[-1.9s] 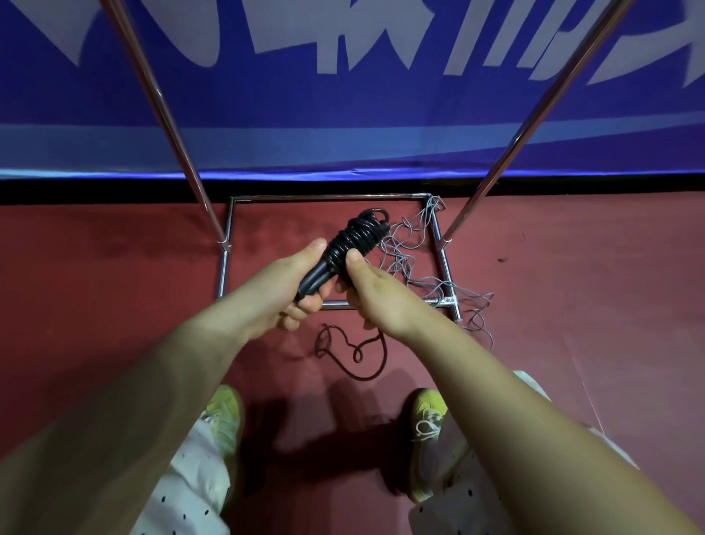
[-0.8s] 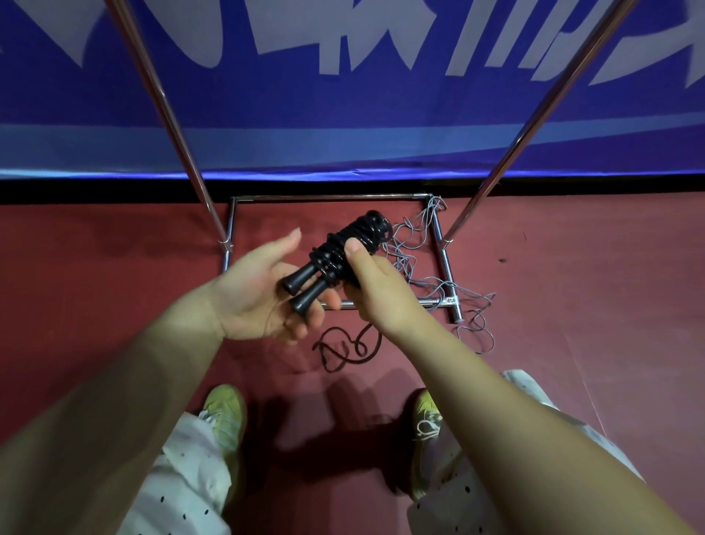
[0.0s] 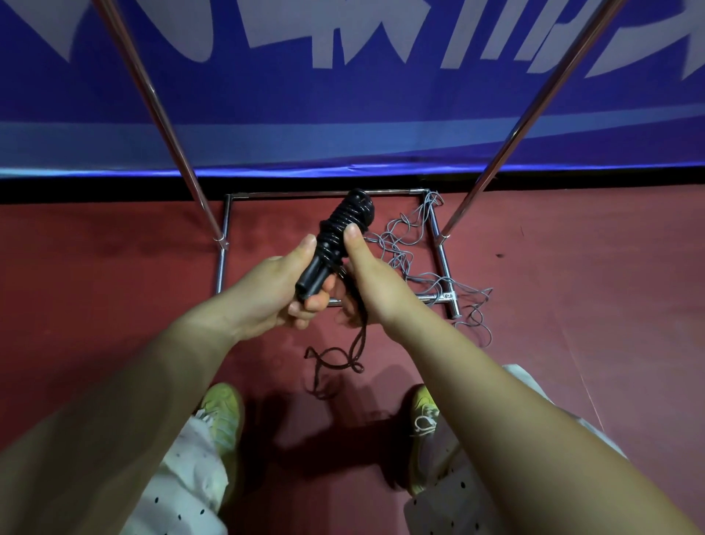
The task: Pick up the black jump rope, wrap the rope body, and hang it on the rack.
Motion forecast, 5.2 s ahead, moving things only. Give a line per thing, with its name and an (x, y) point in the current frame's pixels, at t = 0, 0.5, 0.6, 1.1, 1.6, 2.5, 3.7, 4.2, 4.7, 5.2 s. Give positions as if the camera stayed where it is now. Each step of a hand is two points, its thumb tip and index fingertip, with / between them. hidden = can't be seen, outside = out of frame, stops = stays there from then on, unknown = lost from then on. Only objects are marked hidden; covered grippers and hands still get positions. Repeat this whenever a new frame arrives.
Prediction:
black jump rope: (336, 239) (338, 249) (337, 250) (337, 248) (328, 218) (341, 251) (337, 248) (335, 250) (337, 256) (329, 258)
left hand: (319, 233)/(334, 289) (328, 273)/(306, 281) (328, 274)/(305, 284) (333, 259)/(336, 284) (301, 216)/(331, 270) (344, 263)/(318, 279) (319, 250)/(315, 288) (328, 261)/(302, 281) (309, 230)/(348, 308) (314, 246)/(320, 297)
right hand: (346, 224)/(329, 289) (331, 243)/(337, 282) (328, 247)/(335, 283) (337, 260)/(337, 260) (349, 280)/(367, 285) (344, 231)/(357, 285) (342, 244)/(366, 301) (340, 232)/(343, 283) (349, 255)/(349, 269) (336, 257)/(346, 293)

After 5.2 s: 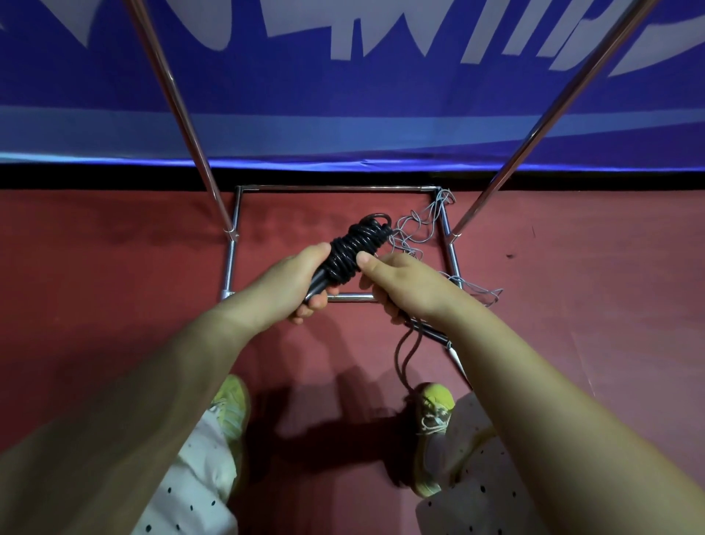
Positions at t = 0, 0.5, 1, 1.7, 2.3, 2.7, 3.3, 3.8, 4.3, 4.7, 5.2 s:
black jump rope: (347, 253) (339, 242) (345, 263) (337, 241) (331, 236) (351, 258) (351, 270) (342, 268) (345, 257) (334, 267) (323, 284)
left hand: (333, 240)/(337, 292) (328, 231)/(328, 267) (356, 288)/(330, 269) (314, 209)/(334, 276) (311, 205)/(318, 258) (351, 260)/(332, 270) (337, 224)/(379, 313) (340, 233)/(347, 289) (341, 253)/(332, 276) (348, 288)/(323, 267) (322, 241)/(344, 325)
right hand: (354, 252)/(363, 289) (356, 245)/(354, 273) (353, 251)/(359, 279) (352, 236)/(360, 276) (365, 238)/(359, 273) (361, 233)/(355, 281) (364, 247)/(363, 278) (357, 235)/(352, 284) (355, 246)/(372, 296) (345, 253)/(357, 296) (346, 272)/(343, 285)

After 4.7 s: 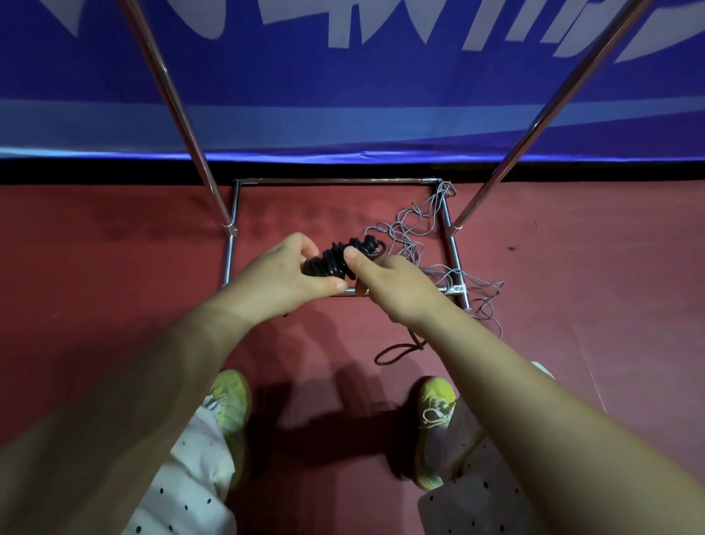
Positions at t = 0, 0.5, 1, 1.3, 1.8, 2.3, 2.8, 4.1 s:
black jump rope: (334, 261) (322, 280) (326, 255) (326, 253) (338, 274) (340, 273) (337, 275) (345, 271)
left hand: (348, 283)/(322, 262) (321, 235)/(344, 321) (314, 218)/(336, 281) (323, 219)/(331, 272) (338, 233)/(362, 292) (337, 220)/(353, 295) (334, 237)/(342, 288) (338, 220)/(368, 297)
right hand: (345, 247)/(357, 291) (346, 267)/(343, 280) (347, 243)/(378, 286) (347, 239)/(346, 291) (356, 249)/(359, 291) (369, 231)/(367, 277) (358, 240)/(376, 304) (374, 225)/(359, 260)

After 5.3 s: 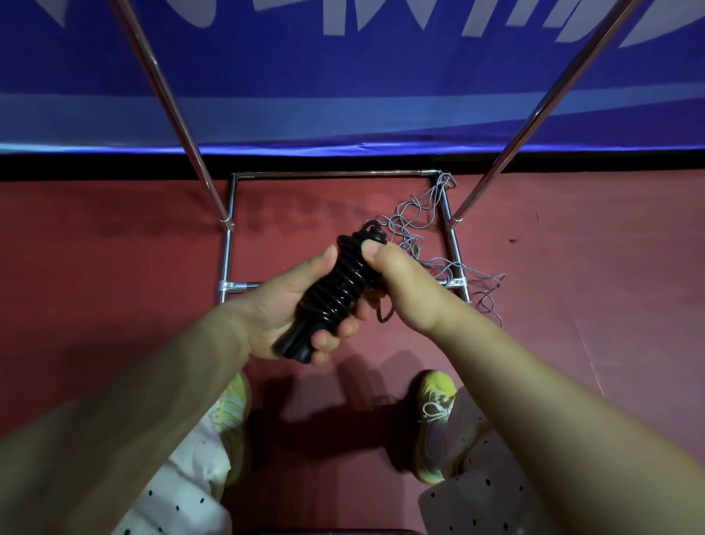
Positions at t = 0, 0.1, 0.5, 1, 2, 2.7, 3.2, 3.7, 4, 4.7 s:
black jump rope: (336, 289) (337, 295) (337, 291) (332, 272) (323, 277) (322, 294) (323, 291) (315, 270) (325, 285) (418, 242)
left hand: (342, 257)/(366, 321) (355, 262)/(359, 315) (354, 303)/(330, 308) (342, 255)/(350, 232) (332, 252)/(345, 241) (338, 266)/(360, 285) (337, 256)/(357, 300) (324, 227)/(353, 265) (351, 254)/(354, 293) (450, 222)/(455, 243)
right hand: (353, 247)/(353, 282) (354, 236)/(359, 278) (342, 242)/(362, 307) (377, 207)/(346, 259) (378, 234)/(387, 227) (390, 247)/(390, 264) (366, 238)/(381, 255) (376, 232)/(351, 220) (367, 216)/(369, 238) (518, 88)/(507, 120)

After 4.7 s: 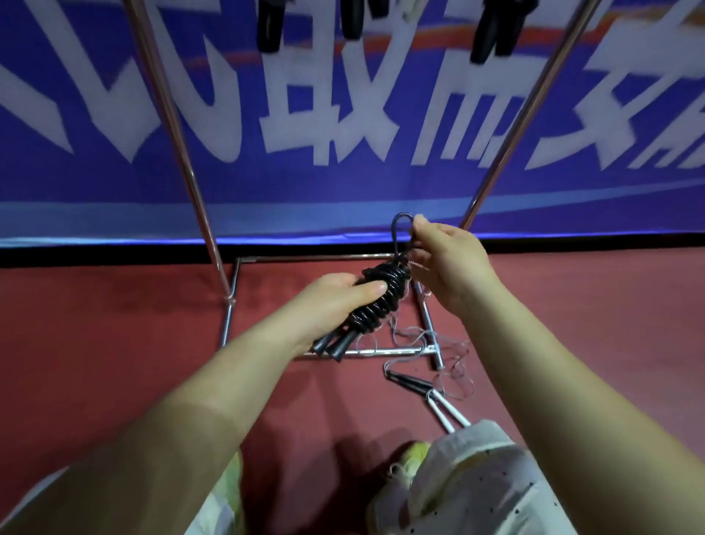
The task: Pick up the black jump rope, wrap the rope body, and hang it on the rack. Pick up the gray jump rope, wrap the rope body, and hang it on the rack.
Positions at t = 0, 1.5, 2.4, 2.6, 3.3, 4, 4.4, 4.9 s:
black jump rope: (370, 302) outside (550, 30) stops
gray jump rope with black handles: (409, 382) (409, 382) (409, 382) (409, 382) (399, 379) (380, 326) (368, 314) (316, 336)
left hand: (381, 287)/(385, 300) outside (446, 240)/(445, 243) (404, 296)/(401, 300) (376, 333)/(376, 336) (372, 309)/(376, 313) (364, 293)/(367, 296) (343, 286)/(349, 299)
right hand: (412, 216)/(408, 232) outside (464, 230)/(458, 247) (429, 296)/(428, 311) (407, 340)/(408, 359) (391, 311)/(396, 311) (397, 244)/(409, 254) (365, 257)/(346, 287)

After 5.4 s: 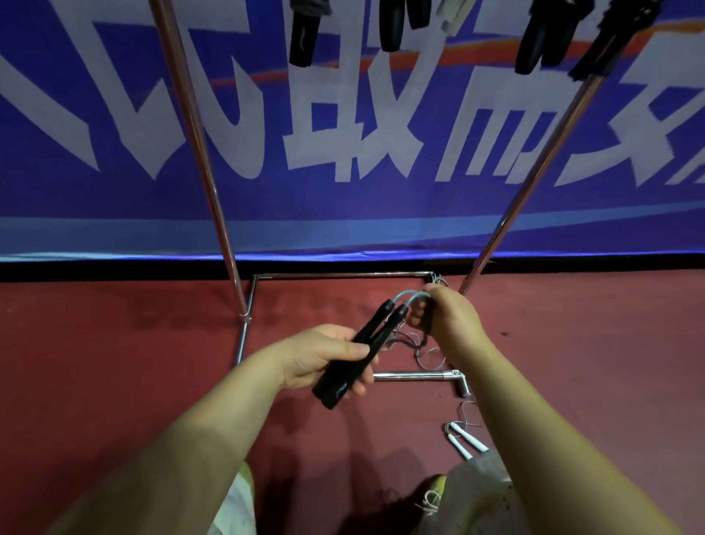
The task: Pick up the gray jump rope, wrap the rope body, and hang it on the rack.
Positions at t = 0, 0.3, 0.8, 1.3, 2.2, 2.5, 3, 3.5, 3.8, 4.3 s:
gray jump rope with black handles: (358, 353) (351, 340) (354, 352) (334, 322) (338, 365) (327, 332) (320, 341) (313, 346) (295, 328) (343, 363)
left hand: (370, 357)/(374, 362) (368, 334)/(378, 346) (377, 341)/(389, 353) (355, 289)/(377, 292) (376, 356)/(395, 357) (358, 310)/(369, 307) (356, 305)/(355, 310) (342, 300)/(342, 319) (315, 283)/(320, 280) (371, 347)/(367, 357)
right hand: (419, 287)/(420, 296) (406, 295)/(398, 327) (393, 287)/(383, 307) (378, 295)/(365, 328) (357, 310)/(365, 315) (368, 296)/(360, 297) (355, 297)/(380, 323) (343, 304)/(377, 329) (368, 327)/(369, 325) (386, 305)/(385, 309)

